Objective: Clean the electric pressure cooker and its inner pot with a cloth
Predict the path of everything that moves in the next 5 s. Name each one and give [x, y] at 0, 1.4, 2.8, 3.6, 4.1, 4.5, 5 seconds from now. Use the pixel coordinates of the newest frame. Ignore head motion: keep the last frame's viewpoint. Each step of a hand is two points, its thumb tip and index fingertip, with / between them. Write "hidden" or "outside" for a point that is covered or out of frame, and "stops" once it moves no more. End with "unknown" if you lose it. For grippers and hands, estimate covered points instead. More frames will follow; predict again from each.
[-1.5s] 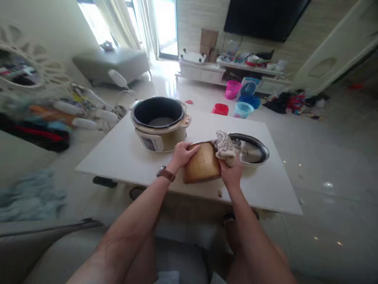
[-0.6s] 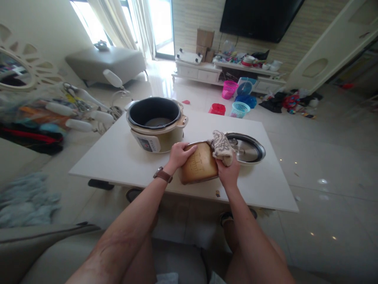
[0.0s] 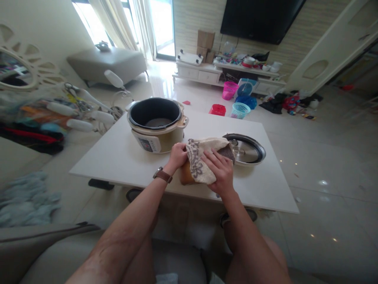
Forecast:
gold inner pot with black interior: [195, 167] [201, 163] [200, 156] [193, 161] [201, 156] [200, 156] [191, 162]
patterned beige and brown cloth: [205, 158] [224, 147] [225, 141] [202, 150] [229, 142] [226, 142] [202, 150]
left hand: [193, 149]/[187, 155] [194, 146]/[184, 155] [186, 142]/[177, 151] [190, 143]/[183, 151] [182, 144]/[176, 153] [189, 141]/[179, 150] [186, 142]/[177, 151]
right hand: [205, 173]/[201, 157] [219, 156]/[223, 150] [220, 147]/[222, 146] [201, 164]/[197, 149] [223, 147]/[224, 147] [221, 148]/[222, 147] [200, 164]/[196, 149]

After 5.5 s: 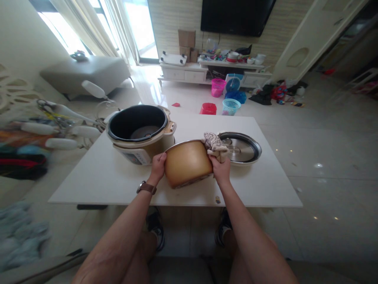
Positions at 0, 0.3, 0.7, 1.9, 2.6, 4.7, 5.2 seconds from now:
patterned beige and brown cloth: [216, 146] [215, 145] [197, 153] [216, 145] [216, 147] [185, 159] [187, 163]
left hand: [167, 151]/[161, 162] [172, 147]/[164, 159] [175, 150]/[166, 161] [170, 151]/[163, 163] [171, 150]/[160, 161] unknown
right hand: [209, 153]/[211, 151] [210, 152]/[211, 151] [195, 168]/[195, 152] [210, 153]/[212, 151] [212, 152]/[212, 151] [181, 176]/[182, 156] [182, 179]/[184, 161]

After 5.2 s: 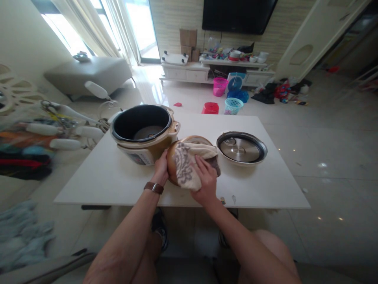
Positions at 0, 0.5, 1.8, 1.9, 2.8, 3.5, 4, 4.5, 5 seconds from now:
gold inner pot with black interior: [189, 160] [189, 162] hidden hidden [196, 162] [197, 164] [193, 165] [198, 165] [201, 165]
patterned beige and brown cloth: [193, 163] [205, 165] [186, 172] [203, 160] [229, 147] [242, 147] [240, 149] [254, 147] [261, 155]
right hand: [188, 180]/[189, 161] [201, 179]/[204, 163] [185, 189]/[178, 175] [199, 175]/[199, 159] [223, 158]/[226, 150] [245, 151]/[247, 148] [244, 151]/[246, 148] [260, 151]/[264, 149] [276, 154]/[274, 150]

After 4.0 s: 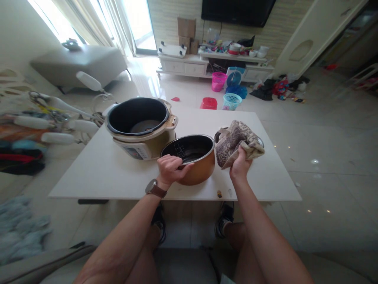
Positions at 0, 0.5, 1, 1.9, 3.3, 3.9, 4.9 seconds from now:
gold inner pot with black interior: [190, 159] [195, 159] [198, 160] [200, 159] [252, 176] stops
patterned beige and brown cloth: [237, 144] [251, 142] [257, 150] [241, 146] [278, 146] [257, 146] [245, 150]
gold electric pressure cooker body: [141, 129] [141, 129] [141, 129] [141, 129] [141, 129] [146, 130] [171, 169]
left hand: [192, 162]/[176, 171] [203, 174]/[187, 178] [208, 181]/[192, 184] [210, 182]/[194, 185] [230, 174]/[225, 164] [152, 146]/[147, 132] [193, 185]/[191, 174]
right hand: [241, 146]/[243, 143] [256, 146]/[260, 144] [272, 149]/[270, 145] [251, 144]/[250, 143] [299, 148]/[288, 140] [273, 145]/[265, 138] [257, 153]/[257, 146]

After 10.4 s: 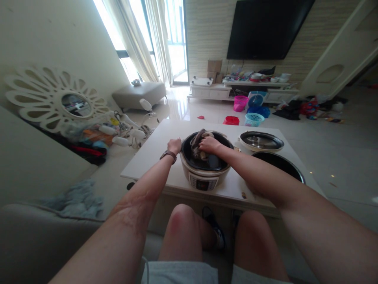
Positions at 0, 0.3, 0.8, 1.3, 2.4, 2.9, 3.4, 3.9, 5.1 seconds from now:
patterned beige and brown cloth: [201, 145] [206, 162] [191, 147] [211, 155] [233, 147] [248, 159] [256, 161] [249, 163] [222, 150]
gold electric pressure cooker body: [206, 162] [206, 161] [207, 162] [207, 162] [202, 163] [215, 160] stops
left hand: [179, 138]/[178, 143] [179, 138]/[179, 143] [179, 138]/[178, 143] [179, 138]/[178, 143] [178, 139]/[179, 144] [233, 136]/[231, 142] [260, 158]/[253, 154] [266, 165]/[255, 152] [223, 153]/[226, 154]
right hand: [202, 149]/[202, 153] [208, 164]/[208, 163] [190, 151]/[188, 148] [213, 149]/[209, 148] [241, 149]/[240, 143] [258, 152]/[246, 150] unknown

